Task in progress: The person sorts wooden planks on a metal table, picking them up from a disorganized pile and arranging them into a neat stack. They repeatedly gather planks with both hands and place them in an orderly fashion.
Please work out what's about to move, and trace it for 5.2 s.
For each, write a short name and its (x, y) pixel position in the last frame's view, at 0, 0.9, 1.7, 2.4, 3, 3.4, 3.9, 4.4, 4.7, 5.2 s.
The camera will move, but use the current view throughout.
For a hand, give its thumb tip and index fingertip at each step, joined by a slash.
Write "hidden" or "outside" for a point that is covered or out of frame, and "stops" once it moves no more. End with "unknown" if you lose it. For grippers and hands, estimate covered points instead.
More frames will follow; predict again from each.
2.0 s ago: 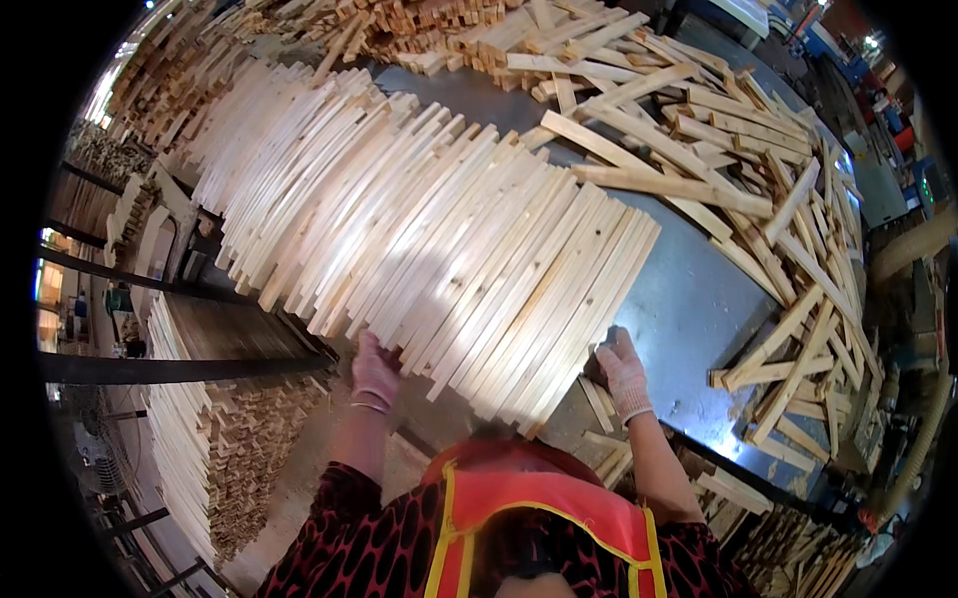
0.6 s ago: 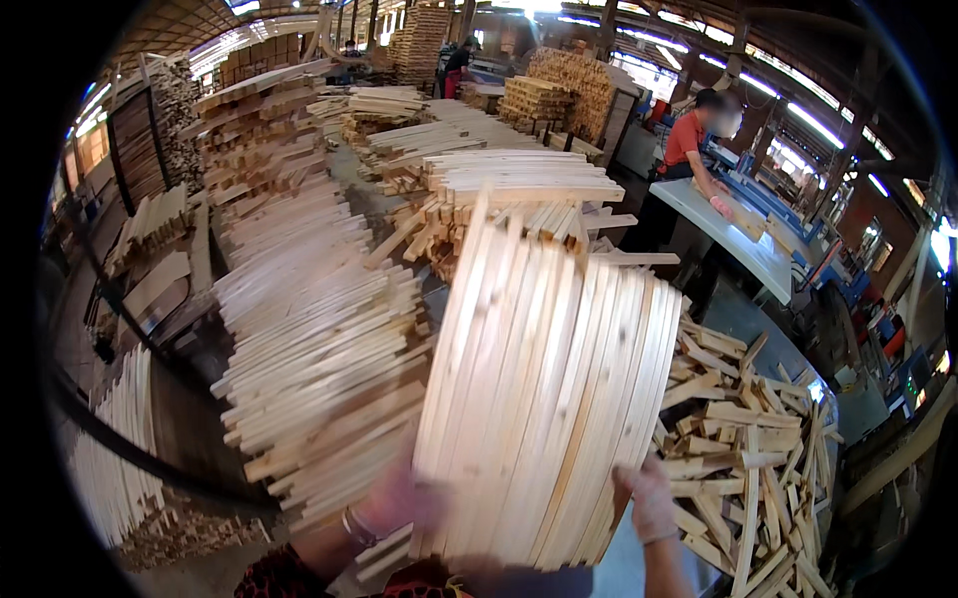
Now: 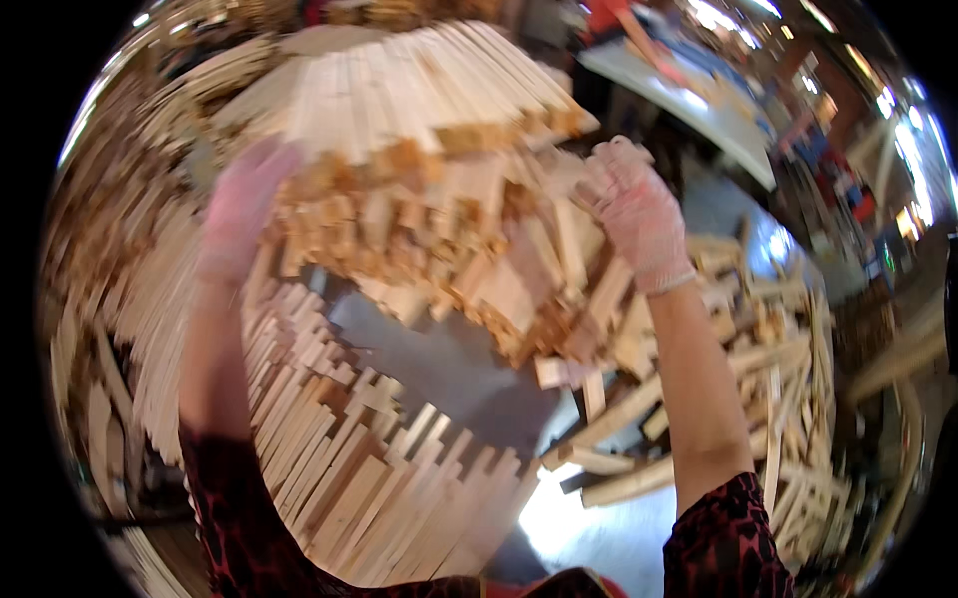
pair of wooden planks: hidden (679, 468) (509, 532) (491, 528) (491, 528) (491, 528) hidden hidden hidden hidden
wooden plank: hidden (741, 515) (741, 515) (528, 543) (505, 534) (505, 534) hidden hidden hidden hidden
wooden plank: hidden hidden hidden (741, 525) (669, 541) (547, 550) (514, 549) hidden hidden hidden
long wooden plank: hidden hidden (749, 493) (749, 493) (749, 493) (594, 582) (535, 570) (509, 554) hidden hidden
wooden plank: hidden hidden hidden hidden (750, 530) (750, 530) (750, 530) (592, 583) (551, 592) outside
wooden plank: hidden hidden hidden hidden (734, 544) (734, 544) (734, 544) (734, 544) (734, 544) (645, 590)
left hand: (282, 141)/(277, 141) (610, 543)/(612, 495) outside (512, 589)/(496, 563) (477, 574)/(477, 550) (533, 597)/(518, 569) (502, 593)/(488, 570) (487, 595)/(490, 572) outside/(503, 579) outside/(570, 582)
right hand: (599, 175)/(589, 160) (677, 494)/(669, 482) (494, 573)/(508, 552) (645, 516)/(653, 504) (643, 556)/(670, 523) (555, 576)/(584, 543) (623, 555)/(636, 532) (565, 584)/(592, 551) (555, 581)/(553, 559) (629, 542)/(632, 518)

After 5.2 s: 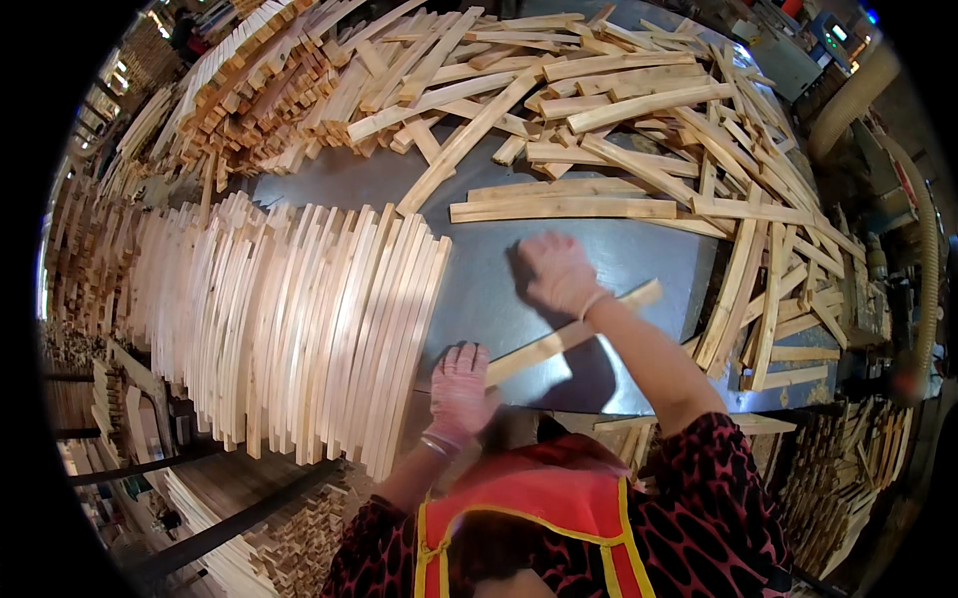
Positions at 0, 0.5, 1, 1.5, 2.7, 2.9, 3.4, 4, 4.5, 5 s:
wooden plank: (566, 336) (453, 309) (428, 314) hidden hidden hidden hidden hidden hidden hidden
long wooden plank: (566, 209) (535, 294) (440, 326) (430, 346) hidden hidden hidden hidden hidden hidden
wooden plank: (729, 284) (729, 284) (729, 284) (665, 285) (470, 349) (470, 349) hidden hidden hidden hidden
wooden plank: hidden hidden (731, 274) (731, 274) (701, 282) (600, 320) (540, 316) (459, 344) stops
wooden plank: hidden hidden hidden hidden (781, 298) (781, 298) (713, 306) (678, 181) (630, 109) (630, 109)
wooden plank: hidden hidden hidden hidden hidden hidden hidden (634, 187) (631, 188) (584, 307)
left hand: (496, 389)/(482, 347) (454, 396)/(437, 385) (428, 397)/(412, 359) (547, 394)/(530, 348) (496, 413)/(483, 371) (549, 413)/(534, 367) (531, 405)/(521, 368) (495, 426)/(481, 386) (545, 426)/(534, 382) (554, 405)/(540, 364)
right hand: (535, 285)/(524, 253) (533, 316)/(547, 294) (590, 268)/(597, 264) (686, 286)/(705, 275) (668, 308)/(693, 297) (633, 341)/(661, 315) (693, 332)/(704, 320) (680, 246)/(678, 224) (637, 189)/(629, 176) (689, 229)/(685, 234)

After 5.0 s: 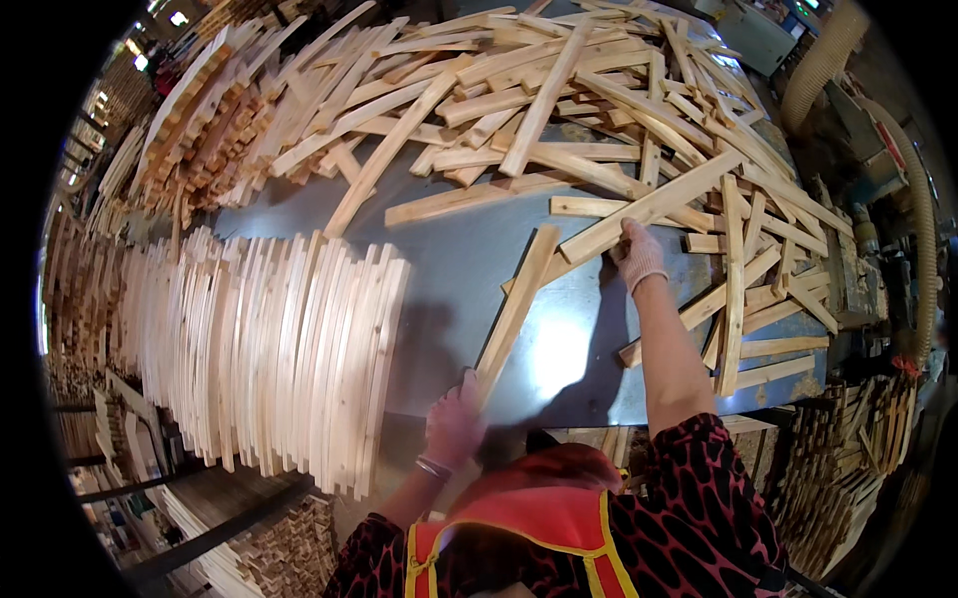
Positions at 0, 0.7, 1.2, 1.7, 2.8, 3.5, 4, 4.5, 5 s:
wooden plank: (513, 314) (435, 355) (409, 338) (411, 334) (411, 334) hidden hidden hidden hidden
wooden plank: (561, 262) (448, 368) (386, 347) (386, 347) (386, 347) hidden hidden hidden hidden
wooden plank: (651, 206) (476, 377) (472, 360) (418, 325) (397, 349) (397, 349) hidden hidden hidden
flat wooden plank: hidden hidden (568, 209) (470, 198) (339, 229) stops
wooden plank: hidden hidden hidden (551, 220) (551, 220) (490, 380) (432, 340) (431, 328) hidden
wooden plank: hidden hidden hidden hidden (696, 307) (696, 307) (528, 393) (439, 321) (415, 341)
wooden plank: hidden hidden hidden (710, 268) (710, 268) (710, 268) (710, 268) (443, 350) (432, 340)
wooden plank: hidden hidden hidden hidden hidden hidden hidden (670, 231) (657, 283)
left hand: (487, 418)/(469, 377) (449, 455)/(431, 417) (393, 429)/(366, 401) (436, 426)/(415, 390) (419, 418)/(404, 384) (470, 438)/(476, 413) (424, 404)/(416, 378) (430, 409)/(417, 377) (418, 414)/(409, 386)
right hand: (626, 218)/(624, 223) (479, 360)/(474, 347) (476, 344)/(478, 329) (581, 213)/(577, 170) (454, 324)/(447, 293) (608, 312)/(632, 287) (501, 458)/(525, 417) (504, 359)/(495, 333) (667, 274)/(658, 249)

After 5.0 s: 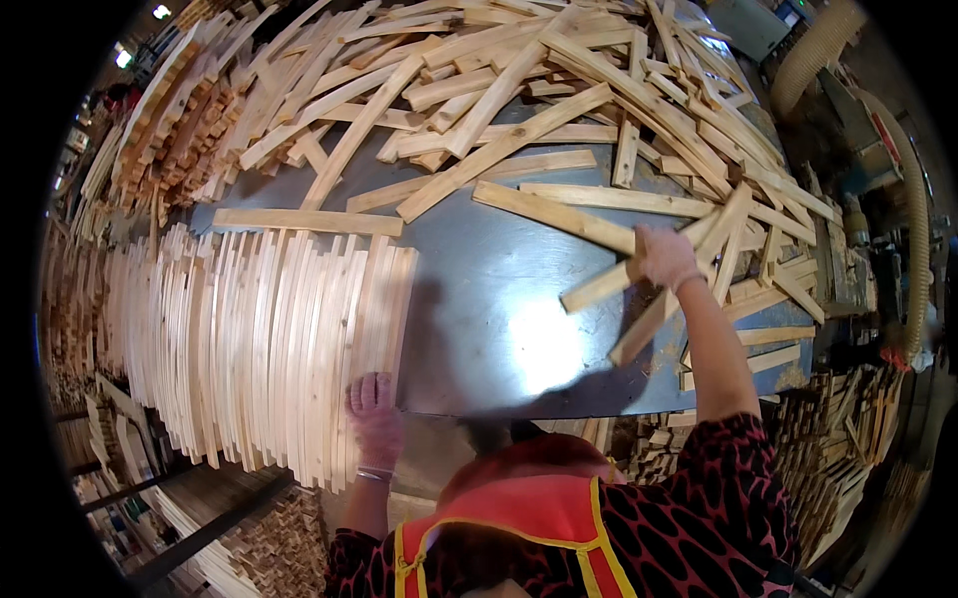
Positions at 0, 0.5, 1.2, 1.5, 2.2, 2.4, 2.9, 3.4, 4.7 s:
wooden plank: (636, 269) (421, 332) (392, 364) hidden hidden hidden hidden hidden hidden
wooden plank: hidden (620, 363) (496, 320) (453, 324) (403, 334) hidden hidden hidden hidden
wooden plank: hidden hidden (654, 222) (650, 221) (420, 336) (425, 339) (425, 339) (425, 339) hidden
wooden plank: hidden (644, 387) (644, 387) (644, 387) (625, 385) (612, 389) (587, 363) (464, 334) (426, 317)
wooden plank: hidden hidden (720, 285) (720, 285) (720, 285) (720, 285) (712, 287) (478, 334) (444, 314)
long wooden plank: hidden hidden hidden hidden hidden hidden hidden (683, 239) (578, 271)
left hand: (391, 404)/(381, 376) (416, 392)/(398, 355) (504, 392)/(467, 353) (447, 397)/(428, 358) (427, 398)/(414, 368) (444, 396)/(422, 363) (511, 415)/(503, 380) (462, 407)/(452, 397) (444, 392)/(424, 358)
right hand: (647, 260)/(639, 233) (436, 446)/(428, 407) (579, 296)/(599, 288) (625, 220)/(625, 221) (596, 374)/(589, 342) (591, 377)/(588, 359) (702, 270)/(720, 264) (469, 405)/(485, 364) (589, 345)/(599, 336)

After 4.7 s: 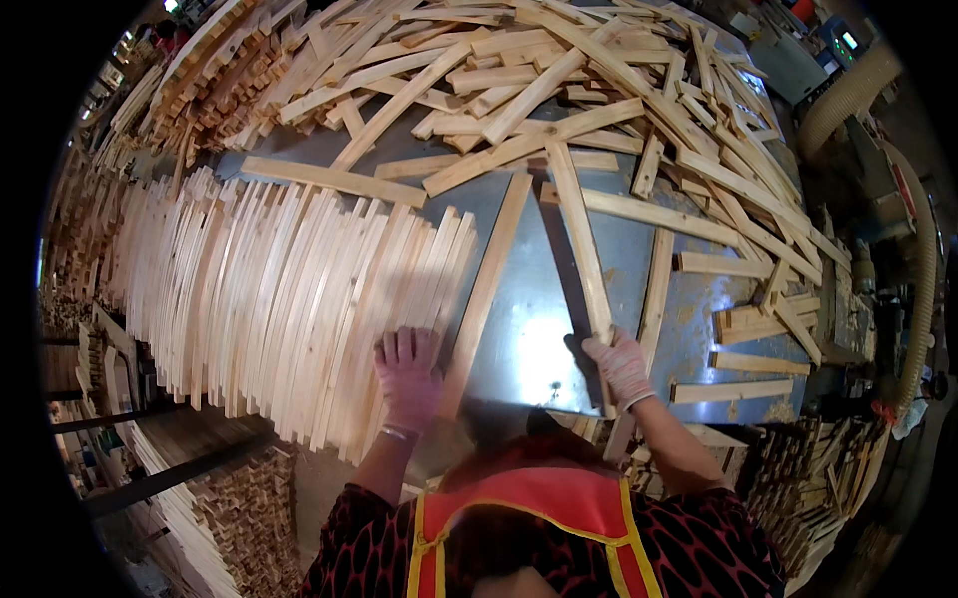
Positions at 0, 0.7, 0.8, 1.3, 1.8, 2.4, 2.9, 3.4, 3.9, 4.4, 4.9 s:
long wooden plank: (585, 269) (482, 301) (473, 298) (466, 350) (464, 343) (462, 298) (462, 298) hidden hidden hidden hidden
long wooden plank: hidden hidden hidden hidden hidden (546, 177) (514, 193) (547, 257) (499, 300) (465, 340) (446, 336)
long wooden plank: hidden hidden hidden hidden hidden hidden hidden (451, 199) (451, 199) (488, 358) (445, 354)
left hand: (436, 368)/(422, 331) (319, 354)/(307, 344) (318, 349)/(308, 338) (227, 327)/(223, 318) (197, 318)/(181, 303) (447, 384)/(440, 343) (442, 384)/(438, 349) (446, 387)/(435, 347) (325, 430)/(325, 425) (428, 444)/(445, 442) (315, 426)/(328, 423)
right hand: (585, 343)/(596, 337) (490, 319)/(505, 281) (476, 307)/(493, 270) (449, 363)/(497, 321) (448, 372)/(488, 324) (555, 200)/(561, 162) (571, 220)/(587, 217) (579, 361)/(590, 345) (449, 420)/(463, 399) (512, 402)/(521, 371) (484, 344)/(491, 321)

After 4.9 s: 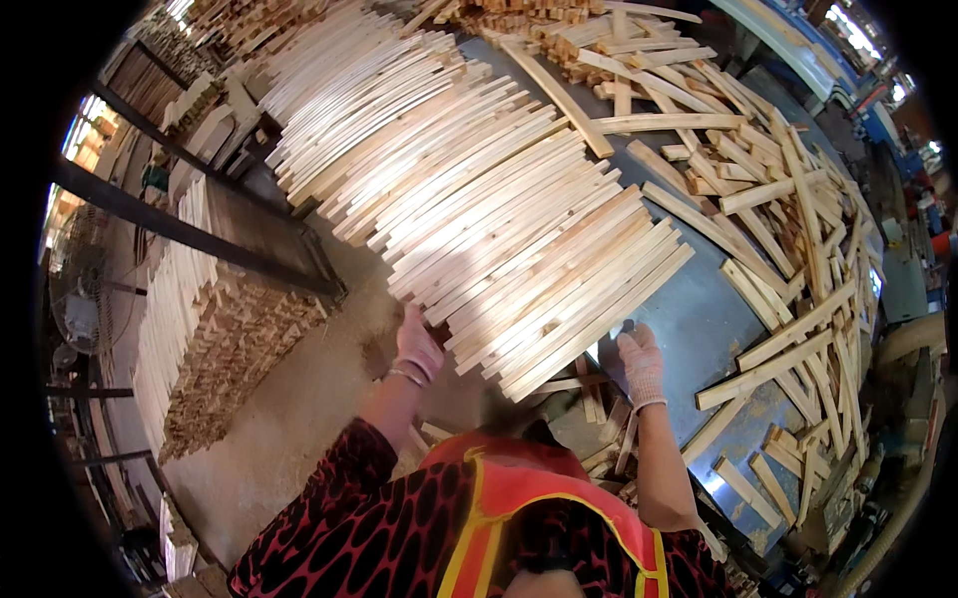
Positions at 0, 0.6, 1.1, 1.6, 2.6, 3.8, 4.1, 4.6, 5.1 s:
bundle of pale wooden planks: (557, 292) (622, 319) (779, 167) (584, 306) (570, 285) (578, 280) (569, 304) (588, 92) outside
left hand: (416, 304)/(428, 311) (605, 307)/(575, 273) (708, 212)/(671, 116) (526, 255)/(553, 229) (407, 303)/(386, 271) (495, 294)/(481, 251) (477, 338)/(474, 284) (480, 147)/(477, 82) outside
right hand: (621, 336)/(630, 325) (662, 315)/(675, 317) (794, 250)/(810, 237) (641, 345)/(643, 333) (748, 289)/(759, 274) (628, 340)/(644, 336) (617, 381)/(628, 366) (658, 211)/(684, 188) outside

